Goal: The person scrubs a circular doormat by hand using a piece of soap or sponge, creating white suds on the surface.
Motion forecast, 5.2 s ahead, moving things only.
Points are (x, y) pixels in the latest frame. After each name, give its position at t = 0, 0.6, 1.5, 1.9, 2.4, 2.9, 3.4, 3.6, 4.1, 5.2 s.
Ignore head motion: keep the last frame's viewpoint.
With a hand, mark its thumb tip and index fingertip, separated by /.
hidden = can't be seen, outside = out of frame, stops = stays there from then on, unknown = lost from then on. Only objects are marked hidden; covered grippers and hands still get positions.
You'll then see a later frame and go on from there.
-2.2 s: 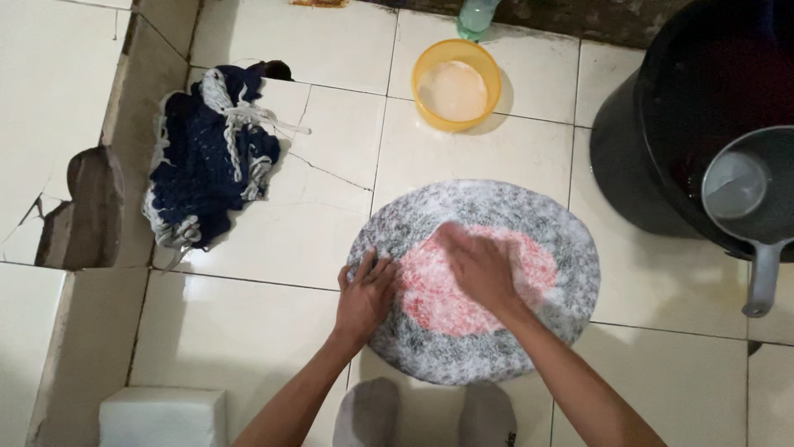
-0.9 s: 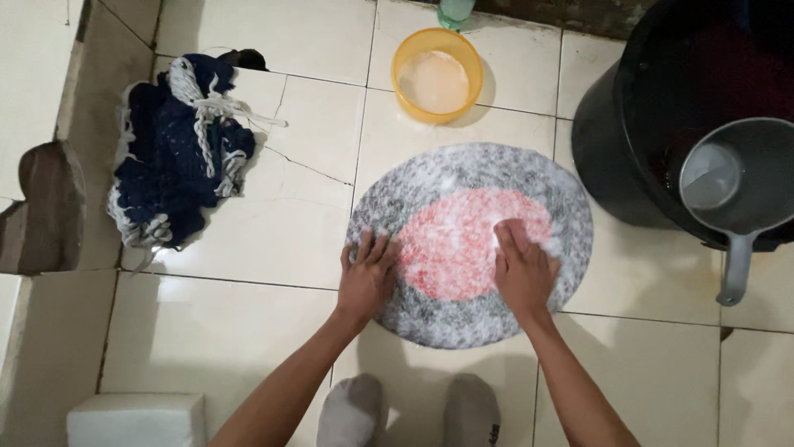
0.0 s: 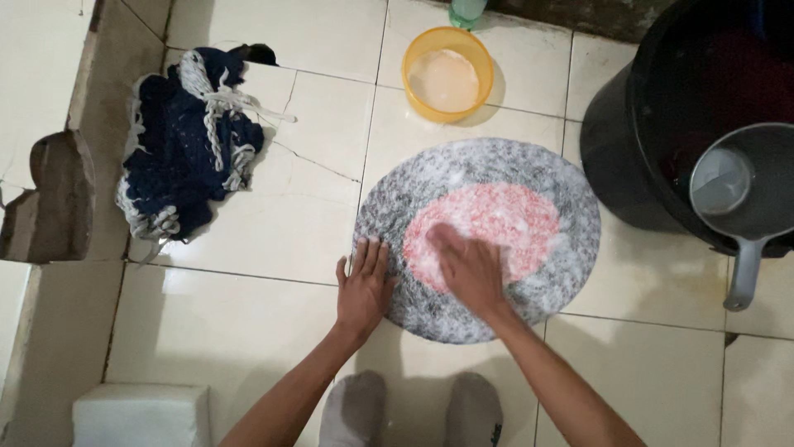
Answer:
small pink scrubber: (445, 238) (446, 238) (434, 269) (449, 249) (454, 264) (445, 293) (433, 313) (445, 263) (435, 282) (405, 261)
left hand: (394, 277)/(382, 243) (393, 279)/(382, 244) (392, 278)/(381, 244) (393, 281)/(379, 242) (400, 299)/(379, 243) (400, 297)/(377, 244) (389, 281)/(381, 247) (389, 280)/(367, 242) (388, 285)/(356, 242) (378, 281)/(362, 284)
right hand: (440, 255)/(428, 233) (441, 262)/(433, 236) (427, 292)/(415, 269) (442, 277)/(432, 249) (449, 288)/(438, 262) (450, 315)/(431, 296) (435, 335)/(415, 317) (441, 287)/(429, 264) (431, 302)/(411, 285) (402, 282)/(382, 262)

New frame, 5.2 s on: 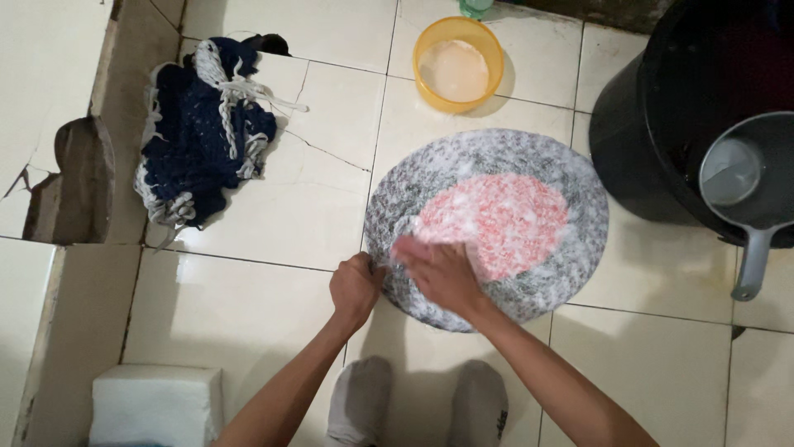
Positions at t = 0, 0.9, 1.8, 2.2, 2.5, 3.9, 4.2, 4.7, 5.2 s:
small pink scrubber: (412, 251) (416, 268) (446, 193) (414, 249) (439, 190) (401, 212) (399, 195) (390, 249) (408, 286)
left hand: (385, 270)/(370, 273) (386, 272)/(368, 273) (388, 275)/(365, 237) (389, 275)/(366, 237) (390, 279)/(376, 229) (394, 275)/(375, 253) (396, 276)/(377, 267) (376, 280)/(377, 278) (378, 276)/(371, 277)
right hand: (409, 272)/(390, 251) (413, 293)/(397, 270) (437, 207)/(428, 193) (412, 267)/(397, 248) (431, 214)/(420, 193) (398, 233)/(383, 210) (395, 217)/(384, 194) (388, 266)/(369, 243) (407, 311)/(393, 285)

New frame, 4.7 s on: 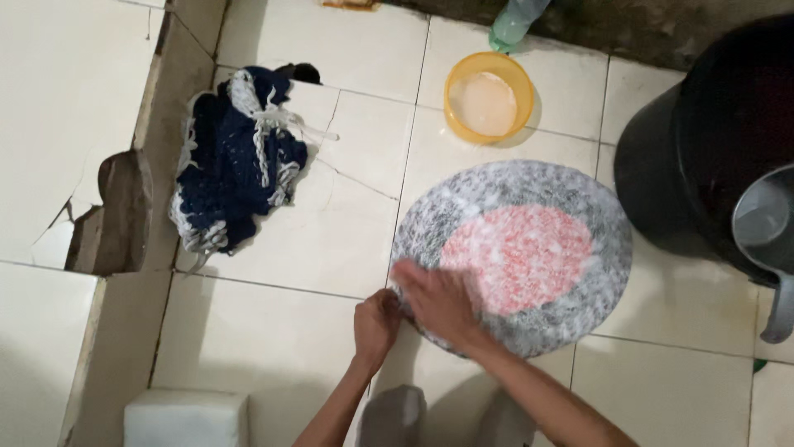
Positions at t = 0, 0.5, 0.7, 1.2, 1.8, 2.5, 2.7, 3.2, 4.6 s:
small pink scrubber: (409, 274) (426, 311) (469, 275) (452, 305) (438, 313) (451, 266) (464, 251) (448, 247) (413, 268)
left hand: (394, 304)/(395, 302) (396, 300)/(389, 300) (397, 302)/(388, 301) (408, 314)/(397, 315) (410, 313)/(399, 316) (409, 308)/(397, 319) (409, 307)/(396, 314) (406, 299)/(389, 310) (403, 301)/(390, 306)
right hand: (407, 291)/(388, 268) (424, 336)/(411, 310) (459, 296)/(455, 267) (445, 325)/(432, 302) (433, 334)/(422, 306) (445, 272)/(434, 265) (456, 254)/(448, 241) (438, 274)/(431, 248) (415, 286)/(402, 261)

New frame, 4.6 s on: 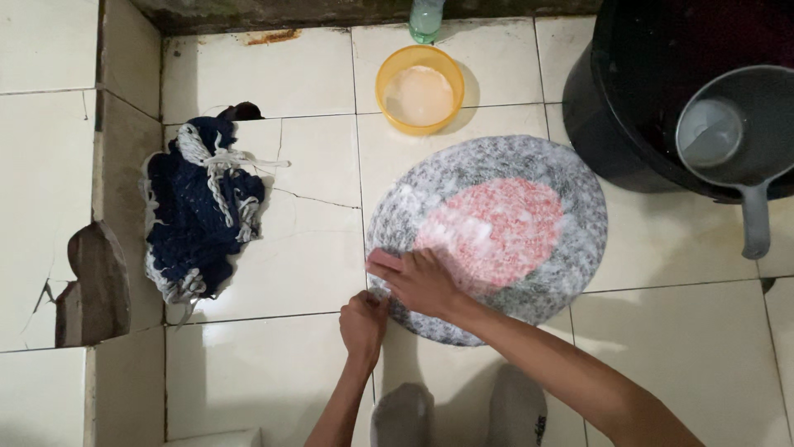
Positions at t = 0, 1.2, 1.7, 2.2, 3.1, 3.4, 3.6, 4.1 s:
oval gray and pink doormat: (488, 238) (478, 235) (477, 234) (474, 233) (463, 220) stops
small pink scrubber: (386, 262) (426, 305) (428, 320) (448, 311) (450, 293) (490, 278) (465, 292) (464, 290)
left hand: (388, 297)/(377, 304) (400, 319)/(394, 322) (409, 320)/(399, 326) (409, 317)/(397, 326) (415, 305)/(396, 301) (419, 306)/(401, 313) stops
right hand: (392, 279)/(373, 259) (427, 327)/(411, 304) (423, 343)/(411, 317) (443, 328)/(440, 317) (446, 310)/(440, 280) (481, 296)/(479, 270) (463, 307)/(451, 289) (453, 310)/(449, 289)

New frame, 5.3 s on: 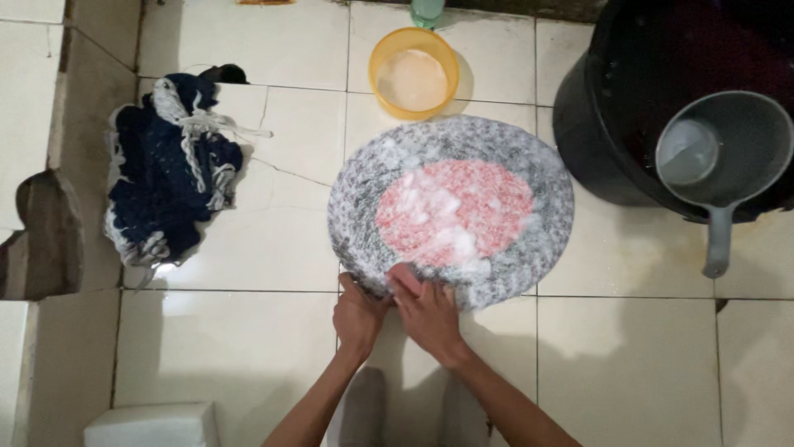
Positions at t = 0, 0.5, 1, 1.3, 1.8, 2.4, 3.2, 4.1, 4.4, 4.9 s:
oval gray and pink doormat: (452, 214) (450, 212) (451, 215) (452, 215) (456, 214) (445, 228) (446, 229) (442, 230) (446, 226) (449, 227)
small pink scrubber: (404, 278) (408, 267) (418, 250) (433, 224) (428, 240) (430, 243) (399, 250) (404, 222) (400, 215) (389, 212)
left hand: (396, 293)/(354, 281) (396, 296)/(351, 280) (397, 300)/(354, 283) (398, 299)/(353, 285) (379, 269)/(353, 276) (366, 287)/(348, 301) (365, 277)/(342, 288) (362, 277)/(315, 248) (364, 279)/(345, 226) (360, 274)/(347, 217)
right hand: (400, 301)/(390, 279) (407, 270)/(401, 261) (415, 262)/(405, 253) (420, 246)/(412, 230) (419, 263)/(406, 242) (420, 267)/(419, 234) (392, 266)/(380, 245) (397, 242)/(391, 217) (397, 235)/(386, 214) (381, 232)/(372, 206)

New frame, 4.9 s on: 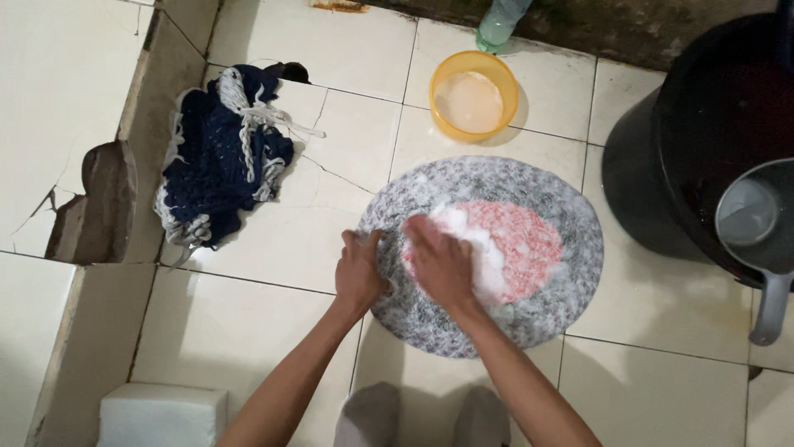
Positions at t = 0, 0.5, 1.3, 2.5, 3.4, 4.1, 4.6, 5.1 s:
oval gray and pink doormat: (480, 256) (479, 257) (474, 273) (477, 279) (479, 281) (476, 281) (476, 279) (474, 275)
small pink scrubber: (422, 231) (410, 242) (445, 236) (442, 208) (466, 184) (476, 185) (475, 191) (460, 220)
left hand: (385, 288)/(380, 231) (383, 285)/(380, 234) (374, 286)/(372, 252) (387, 267)/(383, 233) (385, 267)/(384, 235) (383, 267)/(380, 232) stops
right hand: (411, 250)/(406, 222) (396, 257)/(389, 232) (432, 258)/(431, 226) (434, 227)/(431, 204) (451, 195)/(452, 171) (464, 199)/(467, 171) (458, 197)/(463, 175) (454, 234)/(453, 224)

